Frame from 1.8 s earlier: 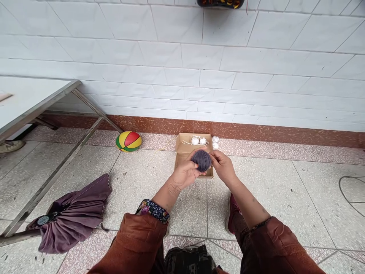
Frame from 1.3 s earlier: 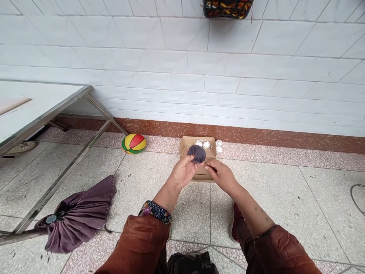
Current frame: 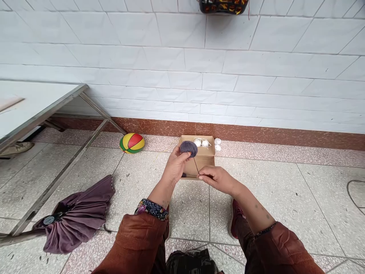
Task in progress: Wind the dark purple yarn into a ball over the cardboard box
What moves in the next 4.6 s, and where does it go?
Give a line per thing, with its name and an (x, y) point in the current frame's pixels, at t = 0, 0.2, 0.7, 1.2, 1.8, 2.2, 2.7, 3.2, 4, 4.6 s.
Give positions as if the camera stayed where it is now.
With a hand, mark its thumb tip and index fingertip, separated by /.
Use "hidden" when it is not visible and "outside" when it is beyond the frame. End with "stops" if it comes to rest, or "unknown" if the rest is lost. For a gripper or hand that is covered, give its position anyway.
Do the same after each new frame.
dark purple yarn ball: (189, 149) (195, 156) (203, 158) (205, 161) (206, 153) (201, 157) (193, 172) (182, 170) (205, 214) (195, 229)
left hand: (192, 153)/(189, 145) (199, 163)/(196, 149) (204, 164)/(205, 149) (208, 169)/(208, 151) (209, 155)/(205, 146) (205, 161)/(200, 148) (191, 176)/(193, 159) (186, 175)/(180, 159) (212, 231)/(198, 188) (197, 244)/(187, 205)
right hand: (200, 175)/(198, 178) (207, 167)/(204, 170) (211, 160)/(209, 164) (216, 159)/(214, 162) (213, 167)/(210, 170) (204, 181)/(204, 184) (195, 160)/(198, 166) (192, 198)/(191, 200) (215, 237)/(207, 229) (202, 232)/(199, 232)

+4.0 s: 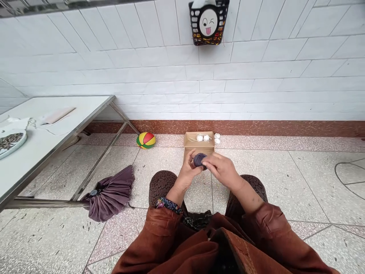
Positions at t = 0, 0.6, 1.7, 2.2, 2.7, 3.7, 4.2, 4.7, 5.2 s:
dark purple yarn ball: (200, 161) (194, 167) (191, 154) (196, 152) (191, 146) (193, 152) (185, 147) (195, 153) (187, 147)
left hand: (204, 167)/(196, 149) (195, 171)/(190, 158) (193, 157)/(187, 145) (196, 157)/(193, 141) (189, 150)/(187, 138) (191, 155)/(191, 141) (187, 149)/(181, 139) (194, 157)/(194, 142) (191, 150)/(188, 143)
right hand: (204, 163)/(200, 164) (200, 176)/(198, 178) (194, 169)/(192, 171) (196, 143)/(195, 146) unknown

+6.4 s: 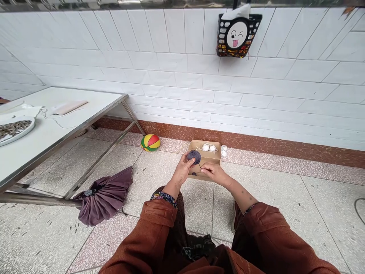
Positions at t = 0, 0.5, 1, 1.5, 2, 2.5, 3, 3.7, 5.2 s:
dark purple yarn ball: (194, 158) (208, 168) (197, 159) (206, 166) (198, 158) (207, 168) (196, 158) (199, 159) (200, 161)
left hand: (195, 159)/(192, 152) (206, 172)/(207, 156) (200, 162)/(196, 154) (206, 172)/(208, 156) (201, 163)/(199, 151) (206, 173)/(208, 156) (198, 162)/(194, 150) (200, 161)/(198, 150) (204, 165)/(202, 155)
right hand: (201, 170)/(200, 172) (208, 158)/(208, 161) (201, 171)/(201, 174) (209, 158)/(209, 161) (203, 168)/(204, 171) (211, 156)/(211, 160) (202, 167)/(201, 170) (205, 165)/(205, 168) (206, 167)/(205, 170)

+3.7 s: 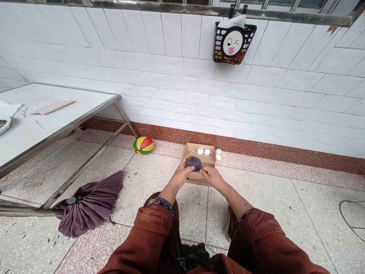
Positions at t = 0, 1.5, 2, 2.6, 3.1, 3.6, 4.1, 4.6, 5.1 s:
dark purple yarn ball: (194, 164) (195, 166) (200, 173) (197, 169) (195, 168) (189, 164) (204, 174) (192, 164) (203, 175)
left hand: (195, 168)/(193, 155) (199, 171)/(197, 161) (201, 176)/(203, 163) (201, 173)/(201, 164) (194, 168)/(199, 159) (193, 165)/(190, 156) (202, 180)/(204, 162) (194, 166)/(192, 161) (202, 180)/(204, 163)
right hand: (200, 171)/(200, 174) (201, 173)/(200, 176) (205, 165)/(205, 170) (199, 171)/(199, 175) (202, 168)/(202, 171) (195, 177)/(196, 180) (206, 163)/(206, 167) (196, 176)/(197, 179) (204, 165)/(204, 168)

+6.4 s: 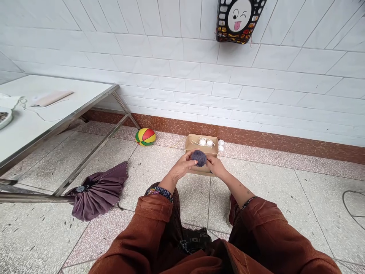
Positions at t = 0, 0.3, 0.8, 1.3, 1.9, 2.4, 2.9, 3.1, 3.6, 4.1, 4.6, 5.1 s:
dark purple yarn ball: (198, 158) (194, 155) (204, 168) (192, 157) (202, 167) (193, 156) (202, 167) (200, 164) (195, 156) (203, 165) (195, 155) (204, 166)
left hand: (198, 162)/(200, 151) (197, 158)/(195, 151) (204, 172)/(207, 156) (195, 161)/(195, 153) (201, 172)/(205, 154) (196, 159)/(195, 151) (201, 172)/(204, 154) (200, 168)/(203, 152) (194, 158)/(195, 150) (203, 171)/(205, 155) (197, 159)/(196, 151) (202, 173)/(206, 153)
right hand: (203, 160)/(203, 164) (197, 169)/(197, 173) (206, 156)/(204, 159) (198, 168)/(198, 170) (206, 156)/(206, 160) (199, 167)/(198, 170) (202, 156)/(201, 159) (204, 156)/(203, 160) (201, 162)/(199, 164) (205, 156)/(204, 159) (199, 166)/(199, 169) (206, 155)/(204, 159)

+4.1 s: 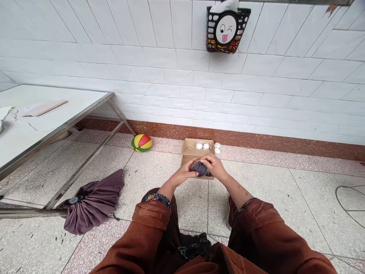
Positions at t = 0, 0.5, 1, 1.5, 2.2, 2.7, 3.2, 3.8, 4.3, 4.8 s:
dark purple yarn ball: (200, 168) (191, 158) (201, 169) (196, 165) (190, 160) (198, 168) (188, 156) (198, 149) (192, 141) (198, 148)
left hand: (199, 174)/(201, 158) (193, 162)/(192, 154) (199, 175)/(202, 156) unknown
right hand: (201, 159)/(201, 162) (196, 169)/(196, 173) (202, 158)/(201, 161) (195, 172)/(195, 175) (195, 171)/(194, 174) (199, 160)/(198, 163) (196, 166)/(193, 168) (201, 141)/(198, 144) (198, 150)/(198, 154) (204, 148)/(201, 151)

